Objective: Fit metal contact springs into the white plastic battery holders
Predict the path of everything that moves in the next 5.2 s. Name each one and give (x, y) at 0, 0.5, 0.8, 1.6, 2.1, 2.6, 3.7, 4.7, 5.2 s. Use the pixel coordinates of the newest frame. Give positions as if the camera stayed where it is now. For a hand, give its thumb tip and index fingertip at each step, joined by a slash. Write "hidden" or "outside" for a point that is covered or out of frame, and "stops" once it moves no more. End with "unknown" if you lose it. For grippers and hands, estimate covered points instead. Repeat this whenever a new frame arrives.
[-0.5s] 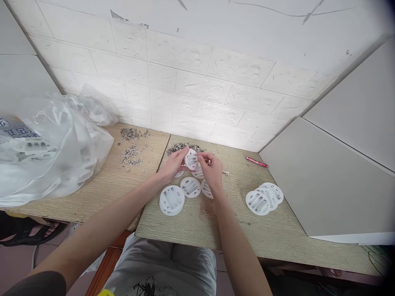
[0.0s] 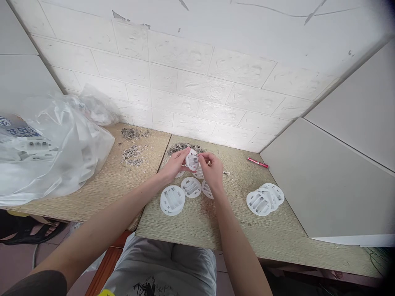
round white plastic battery holder: (192, 160) (192, 160) (193, 160) (182, 153) (181, 157) (184, 160) (185, 164) stops
small wooden stick: hidden hidden hidden (215, 168) (200, 169) (201, 171) (199, 175) (196, 176) (197, 172)
left hand: (191, 147)/(196, 156) (191, 148)/(196, 157) (190, 147)/(197, 155) (178, 139)/(182, 150) (181, 143)/(178, 160) (187, 146)/(177, 161) (188, 149)/(180, 163) stops
right hand: (201, 156)/(197, 156) (199, 156)/(196, 156) (200, 156)/(197, 156) (218, 167)/(215, 170) (195, 159)/(191, 158) (195, 162)/(191, 162) (195, 165)/(192, 167) (196, 167)/(191, 169) (194, 164)/(190, 167)

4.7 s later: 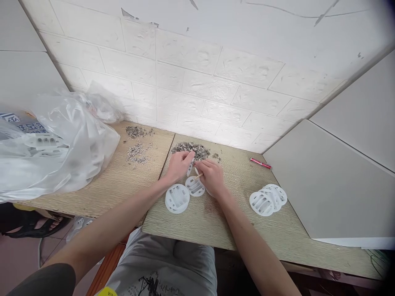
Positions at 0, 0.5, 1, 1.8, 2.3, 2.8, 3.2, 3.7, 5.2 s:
round white plastic battery holder: (190, 165) (190, 163) (192, 164) (194, 165) (195, 165) (194, 167) (194, 165) (193, 166) (198, 161)
small wooden stick: (200, 175) (201, 171) (200, 170) (201, 169) (200, 172) (200, 173) (200, 174) (200, 175) (212, 163)
left hand: (194, 152)/(185, 162) (193, 149)/(187, 160) (193, 149)/(189, 160) (194, 150)/(189, 160) (195, 151)/(190, 161) (197, 152)/(191, 162) (195, 149)/(188, 160) (196, 151)/(188, 162) (199, 150)/(197, 158)
right hand: (200, 166)/(195, 168) (198, 163)/(194, 166) (198, 163)/(195, 169) (199, 162)/(195, 166) (199, 161)/(197, 167) (200, 163)/(198, 171) (198, 161)/(196, 168) (203, 169)/(199, 175) (210, 162)/(208, 159)

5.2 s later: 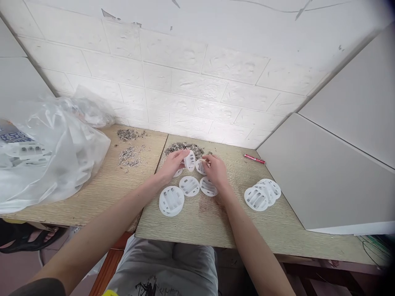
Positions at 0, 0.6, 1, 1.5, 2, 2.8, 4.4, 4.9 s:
round white plastic battery holder: (190, 160) (192, 164) (192, 162) (193, 164) (191, 169) (189, 170) hidden (110, 201)
small wooden stick: (206, 162) (207, 158) (206, 157) (206, 154) (203, 156) (202, 160) (212, 156) (330, 165)
left hand: (191, 149)/(190, 158) (195, 157)/(193, 154) (194, 158)/(192, 153) (186, 155)/(192, 153) (191, 162)/(191, 158) (188, 165)/(188, 164) unknown
right hand: (204, 161)/(201, 158) (197, 157)/(196, 160) (196, 158)/(195, 161) (196, 159)/(195, 162) (193, 160)/(193, 163) (192, 161)/(192, 164) (207, 153)/(202, 156) (291, 172)/(283, 166)

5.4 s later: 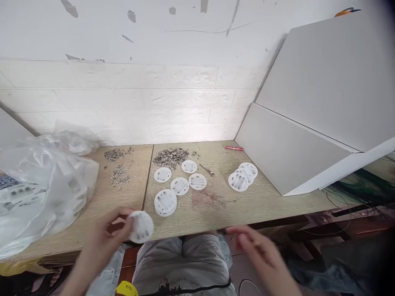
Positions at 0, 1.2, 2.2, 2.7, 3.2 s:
round white plastic battery holder: (140, 226) (257, 234) (241, 214) (227, 190) (227, 190)
small wooden stick: hidden (278, 228) (253, 207) (224, 240) (189, 280)
left hand: (136, 218)/(135, 217) (165, 293)/outside (166, 252)/(170, 251) (163, 243)/(161, 257) (160, 246)/(162, 251)
right hand: (242, 235)/(229, 231) (265, 225)/(263, 233) (243, 205)/(249, 218) unknown

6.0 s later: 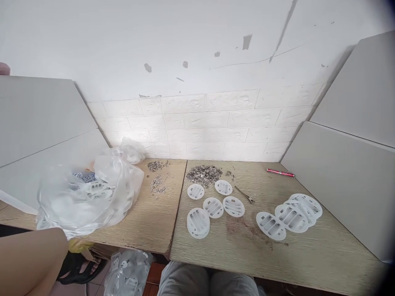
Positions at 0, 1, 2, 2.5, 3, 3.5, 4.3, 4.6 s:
round white plastic battery holder: (223, 187) (223, 187) (223, 187) (224, 188) (222, 188) (215, 183) (204, 179) (205, 180)
small wooden stick: hidden (217, 179) (235, 172) (229, 181) (228, 180) (229, 175) hidden hidden

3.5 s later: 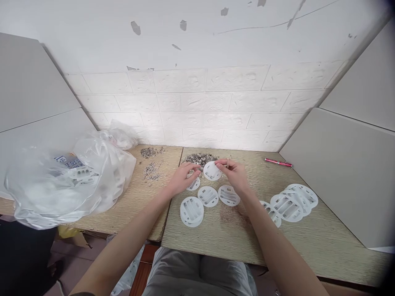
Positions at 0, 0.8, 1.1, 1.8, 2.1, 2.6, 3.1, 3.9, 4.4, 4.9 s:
round white plastic battery holder: (212, 171) (200, 167) (201, 168) (204, 172) (205, 173) (205, 174) (203, 176) (198, 178) (196, 179) (203, 170)
small wooden stick: (227, 163) hidden hidden hidden hidden (214, 170) (218, 168) hidden hidden (224, 163)
right hand: (216, 164)/(215, 164) (211, 163)/(212, 167) (208, 168)/(209, 166) (211, 166)/(211, 165) (213, 168)/(210, 165) (212, 169)/(207, 168) (206, 168)/(207, 171) (202, 171)/(203, 175) (201, 172)/(202, 177) (217, 159)/(209, 169)

